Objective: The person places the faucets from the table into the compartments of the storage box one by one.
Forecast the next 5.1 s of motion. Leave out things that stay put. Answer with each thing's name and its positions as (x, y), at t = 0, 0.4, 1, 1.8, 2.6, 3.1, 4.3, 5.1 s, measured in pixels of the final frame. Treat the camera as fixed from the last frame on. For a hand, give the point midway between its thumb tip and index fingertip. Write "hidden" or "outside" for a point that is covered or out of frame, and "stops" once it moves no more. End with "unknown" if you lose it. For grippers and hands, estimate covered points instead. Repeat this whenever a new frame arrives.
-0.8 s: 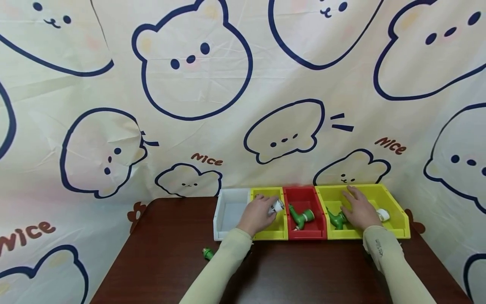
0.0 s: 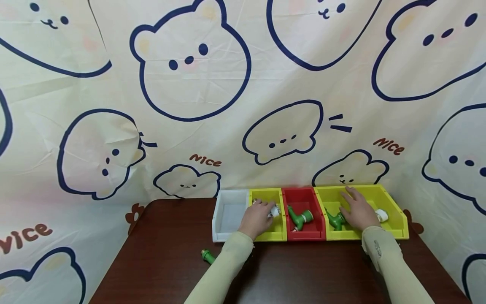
left hand: (269, 211) (269, 213) (268, 216) (268, 218) (267, 218) (267, 217) (256, 217) (225, 263)

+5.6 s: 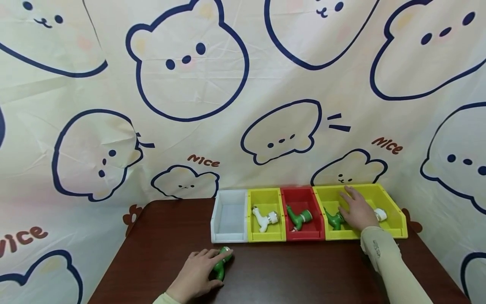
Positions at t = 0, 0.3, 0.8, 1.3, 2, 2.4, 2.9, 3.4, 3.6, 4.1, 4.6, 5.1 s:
green faucet: (220, 264) (220, 264) (220, 265) (220, 265) (229, 219) (235, 214) (234, 214) (232, 216) (233, 216) (234, 215) (236, 218) (237, 218)
left hand: (224, 269) (224, 269) (225, 268) (225, 266) (232, 221) (238, 215) (236, 215) (235, 219) stops

